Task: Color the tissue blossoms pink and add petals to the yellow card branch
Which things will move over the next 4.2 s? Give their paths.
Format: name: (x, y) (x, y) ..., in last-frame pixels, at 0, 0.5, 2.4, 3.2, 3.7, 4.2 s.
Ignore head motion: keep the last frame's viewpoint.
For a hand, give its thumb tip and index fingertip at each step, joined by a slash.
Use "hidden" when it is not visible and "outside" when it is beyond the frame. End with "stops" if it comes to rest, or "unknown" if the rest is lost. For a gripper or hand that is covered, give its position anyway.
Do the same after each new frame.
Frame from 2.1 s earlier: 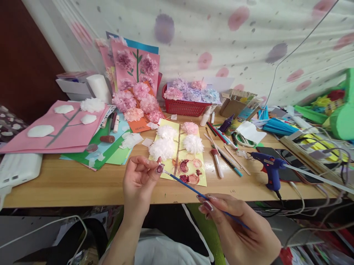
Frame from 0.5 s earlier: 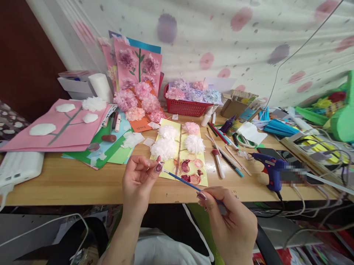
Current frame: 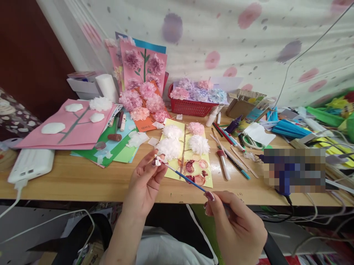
blue paintbrush: (199, 188) (199, 189) (229, 120) hidden hidden hidden
small white tissue scrap: (159, 160) (162, 162) (182, 157) outside (272, 162) hidden
left hand: (159, 162)/(154, 152) (161, 163)/(156, 151) (183, 160)/(160, 154) outside/(351, 188) (289, 160)/(250, 151) outside
right hand: (209, 192)/(206, 203) (207, 194)/(206, 199) (239, 153)/(229, 155) unknown

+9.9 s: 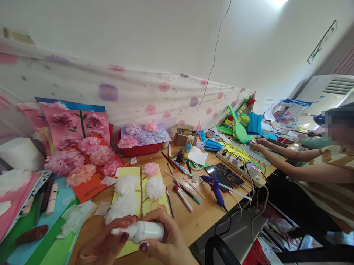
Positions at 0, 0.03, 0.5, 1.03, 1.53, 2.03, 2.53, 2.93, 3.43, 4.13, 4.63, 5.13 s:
white glue bottle: (145, 231) (145, 229) (152, 215) (154, 210) (175, 197) (162, 205) (164, 214) (169, 221) (179, 211) (168, 217) (176, 207) (176, 206)
small white glue cap: (117, 232) (114, 233) (124, 228) (126, 222) (119, 248) stops
right hand: (141, 252)/(145, 224) (143, 246)/(146, 221) (157, 209)/(155, 211) (156, 208)/(156, 205) (179, 188)/(173, 189) (168, 207)/(170, 197) (166, 219)/(169, 208) (169, 219)/(172, 210) (178, 209)/(181, 202) (168, 214)/(170, 206) (174, 203)/(177, 199) (174, 203)/(178, 199)

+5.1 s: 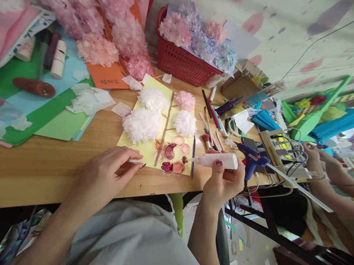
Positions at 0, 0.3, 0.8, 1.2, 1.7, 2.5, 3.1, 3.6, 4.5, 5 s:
white glue bottle: (218, 160) (217, 161) (229, 166) (224, 175) (197, 172) (195, 170) (197, 171) (226, 168) (213, 193) (155, 231)
small white glue cap: (136, 160) (136, 160) (136, 161) (136, 162) (134, 162) (134, 161) (135, 162) (134, 163) (168, 200) (120, 198)
left hand: (138, 161)/(139, 161) (138, 161)/(139, 161) (137, 162)/(138, 161) (137, 162)/(138, 162) (137, 163)/(138, 162) (138, 162)/(139, 161) (137, 162)/(138, 162) (140, 165)/(139, 163) (171, 196)/(168, 189) (129, 187)/(143, 173)
right hand: (219, 157)/(223, 154) (217, 157)/(222, 155) (236, 162)/(237, 159) (230, 173)/(229, 166) (192, 173)/(200, 164) (190, 171)/(197, 161) (195, 171)/(201, 162) (240, 170)/(229, 161) (221, 197)/(216, 174) (168, 239)/(130, 230)

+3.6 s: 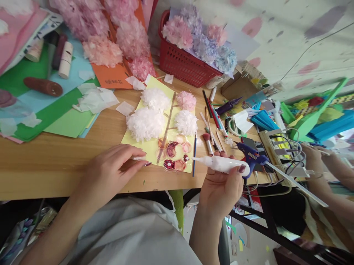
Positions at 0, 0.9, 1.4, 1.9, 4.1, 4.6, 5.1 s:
white glue bottle: (227, 165) (209, 182) (156, 202) (138, 207) (115, 107) stops
small white glue cap: (139, 158) (170, 188) (134, 175) (93, 180) (109, 86) stops
pale pink lip gloss tube: (65, 66) (65, 66) (65, 66) (65, 66) (54, 41) (144, 217) (154, 202)
lip gloss cap with applicator wand: (68, 49) (68, 49) (68, 49) (68, 49) (68, 43) (97, 207) (134, 181)
left hand: (144, 162)/(143, 160) (175, 190)/(172, 184) (140, 176)/(150, 166) (95, 190)/(105, 194) (48, 40)/(31, 49) unknown
right hand: (240, 166)/(230, 158) (222, 190)/(217, 170) (175, 224)/(137, 221) (155, 199)/(128, 239) unknown

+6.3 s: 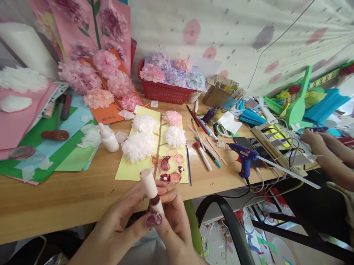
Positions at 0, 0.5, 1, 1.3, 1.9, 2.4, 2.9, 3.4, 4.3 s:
pale pink lip gloss tube: (158, 211) (156, 222) (156, 207) (133, 176) (146, 165) (151, 180) (158, 184) (154, 184) (152, 188)
lip gloss cap with applicator wand: (148, 183) (190, 215) (210, 190) (217, 177) (198, 161) (201, 171) (196, 185) (196, 187) (195, 184)
left hand: (152, 216)/(158, 190) (156, 232)/(166, 221) (158, 207)/(156, 217) (147, 176)/(138, 187) (150, 165)/(144, 174) (154, 179)/(145, 192) (169, 182)/(157, 197) (164, 183)/(151, 198) (162, 192)/(144, 201)
right hand: (156, 218)/(155, 208) (181, 214)/(178, 214) (214, 188)/(210, 189) (218, 173)/(213, 174) (197, 155)/(197, 161) (206, 171)/(199, 167) (195, 188)/(193, 179) (196, 189)/(193, 181) (192, 189)/(193, 183)

